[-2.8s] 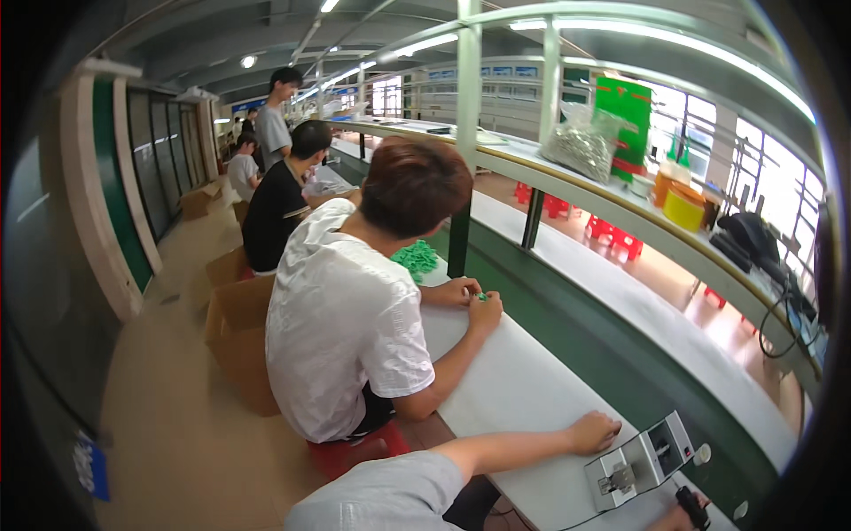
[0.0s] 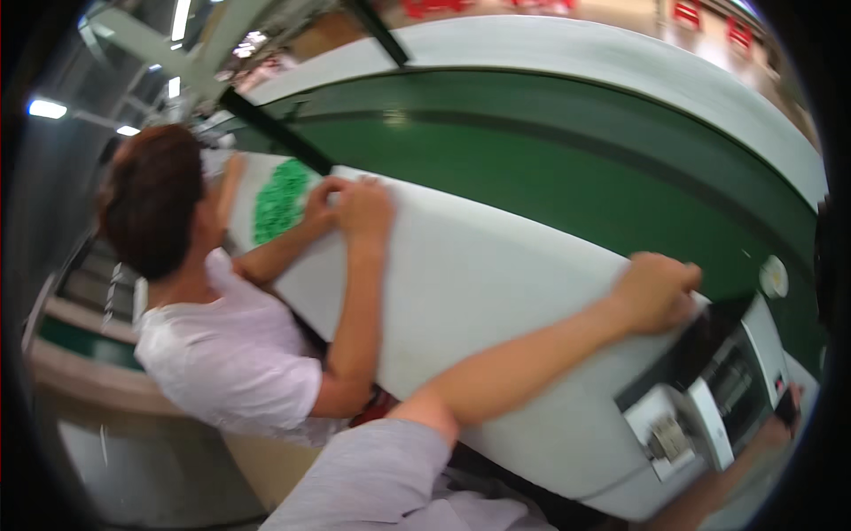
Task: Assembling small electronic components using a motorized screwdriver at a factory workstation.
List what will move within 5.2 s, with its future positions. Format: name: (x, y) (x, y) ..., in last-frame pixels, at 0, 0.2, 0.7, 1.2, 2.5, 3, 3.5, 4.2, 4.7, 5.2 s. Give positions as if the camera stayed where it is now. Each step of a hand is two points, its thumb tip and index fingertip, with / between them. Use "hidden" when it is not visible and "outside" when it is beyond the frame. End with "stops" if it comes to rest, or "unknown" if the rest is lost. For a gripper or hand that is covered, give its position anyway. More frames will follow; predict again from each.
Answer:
black electric screwdriver: (787, 409) (761, 380) (769, 383) (766, 360) hidden hidden hidden (706, 510) (676, 515) (674, 500)
round white plastic lamp housing: (774, 276) (774, 276) (774, 276) (742, 258) (557, 472) (575, 472) (568, 477) (560, 479) (556, 482) (553, 486)
left hand: (684, 300)/(681, 289) (652, 290)/(650, 280) (733, 275)/(746, 237) (728, 275)/(738, 256) (574, 441)/(588, 430) (568, 442)/(581, 427) (568, 448)/(578, 431) stops

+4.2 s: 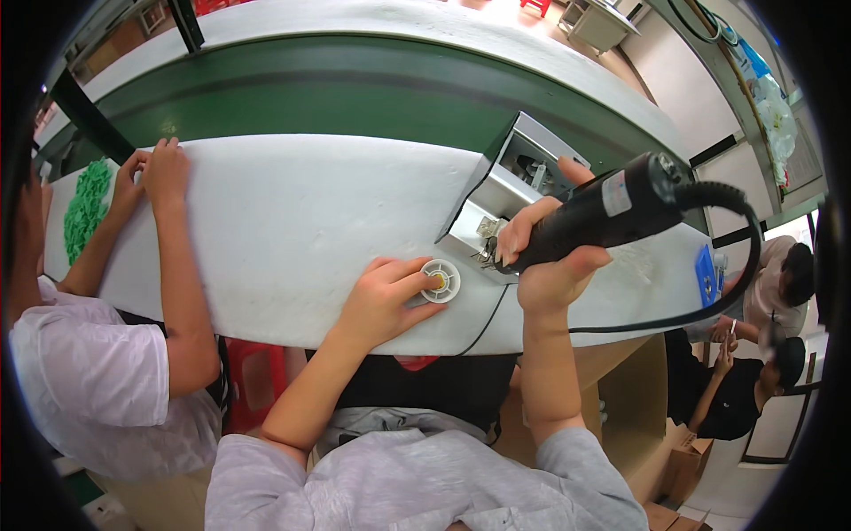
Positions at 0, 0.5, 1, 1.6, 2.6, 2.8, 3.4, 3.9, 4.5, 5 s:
black electric screwdriver: (592, 216) (571, 251) (560, 247) (551, 266) (622, 201) (593, 183) (610, 199) (598, 201) (585, 189) (591, 194)
round white plastic lamp housing: (439, 280) (437, 279) (436, 279) (436, 277) (244, 127) (286, 107) (248, 45) (248, 45) hidden hidden
left hand: (438, 306)/(435, 281) (439, 307)/(437, 283) (439, 306)/(437, 281) (439, 310)/(439, 285) (390, 118)/(373, 86) (342, 119)/(337, 98) (446, 161)/(443, 152) (424, 168)/(424, 160) (404, 158)/(406, 151) (407, 162)/(409, 153)
right hand: (614, 269)/(560, 157) (603, 299)/(544, 187) (589, 290)/(533, 187) (565, 326)/(511, 214) (641, 195)/(630, 183) (629, 178)/(599, 153) (631, 192)/(615, 183) (620, 192)/(602, 180) (608, 180)/(588, 171) (613, 186)/(592, 177)

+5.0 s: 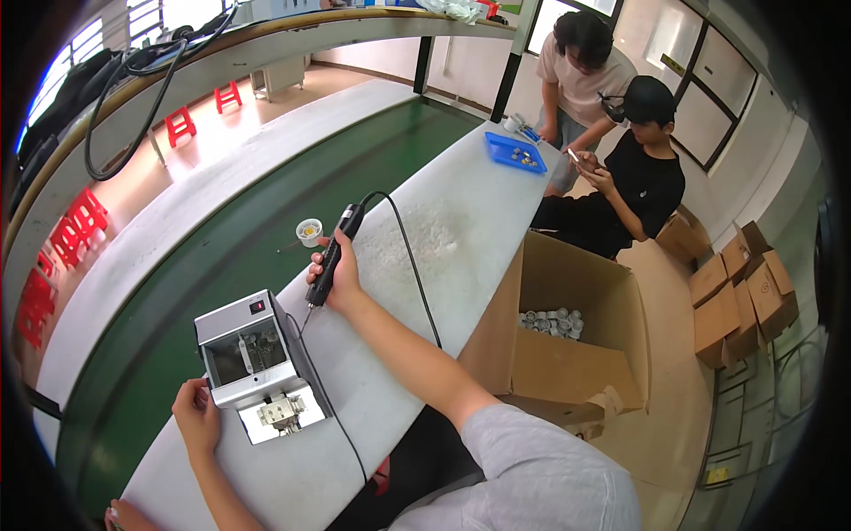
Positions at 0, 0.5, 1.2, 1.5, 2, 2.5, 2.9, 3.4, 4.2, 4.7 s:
black electric screwdriver: (334, 256) (334, 255) (330, 256) (343, 254) (342, 252) (353, 245) (346, 233) (326, 313) (235, 391) (259, 417)
round white plastic lamp housing: (310, 232) (310, 232) (310, 232) (310, 232) (310, 232) (216, 280) (170, 482) (276, 490) (285, 475) (286, 476)
left hand: (211, 394)/(206, 388) (209, 394)/(205, 389) (206, 395)/(202, 386) (222, 369)/(214, 356) (279, 260)/(274, 228) (248, 278)/(240, 262) (209, 427)/(192, 422) (320, 467)/(301, 458) (329, 458)/(311, 452) (330, 458)/(312, 449)
right hand: (339, 230)/(322, 241) (339, 229)/(323, 241) (335, 228)/(317, 241) (349, 228)/(331, 239) (350, 227)/(332, 237) (362, 218)/(341, 226) (354, 206)/(328, 211) (379, 279)/(271, 275) (247, 453)/(206, 352) (277, 476)/(227, 377)

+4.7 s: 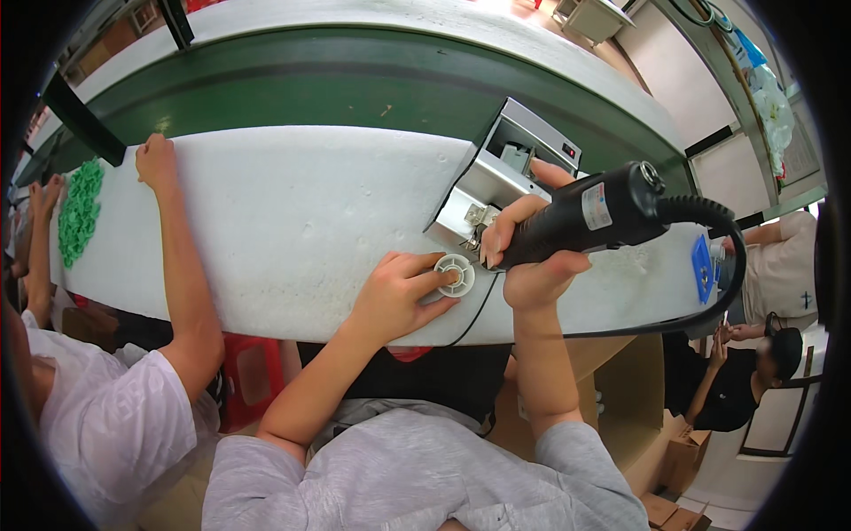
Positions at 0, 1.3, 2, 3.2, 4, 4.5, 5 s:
black electric screwdriver: (580, 218) (573, 245) (570, 249) (595, 190) (586, 188) (590, 190) (604, 189)
round white plastic lamp housing: (453, 275) hidden (451, 274) (287, 128) (143, 141) stops
right hand: (588, 274)/(533, 159) (597, 295)/(537, 193) (598, 303)/(536, 205) (624, 189)/(599, 167) (617, 191)/(588, 168) (621, 192)/(593, 169) (613, 184)/(590, 169)

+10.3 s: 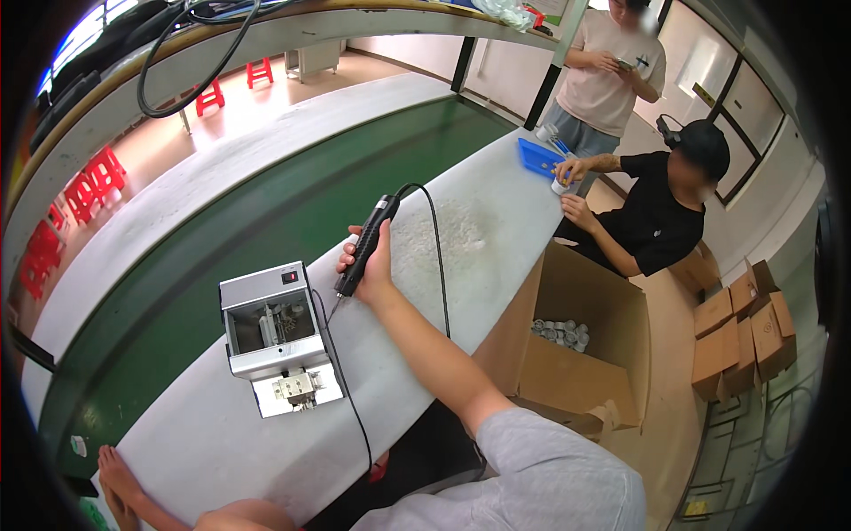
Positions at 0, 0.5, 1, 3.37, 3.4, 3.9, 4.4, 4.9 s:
left hand: outside outside outside (225, 300)/(225, 305) (228, 302)/(227, 303) (238, 312)/(234, 309) stops

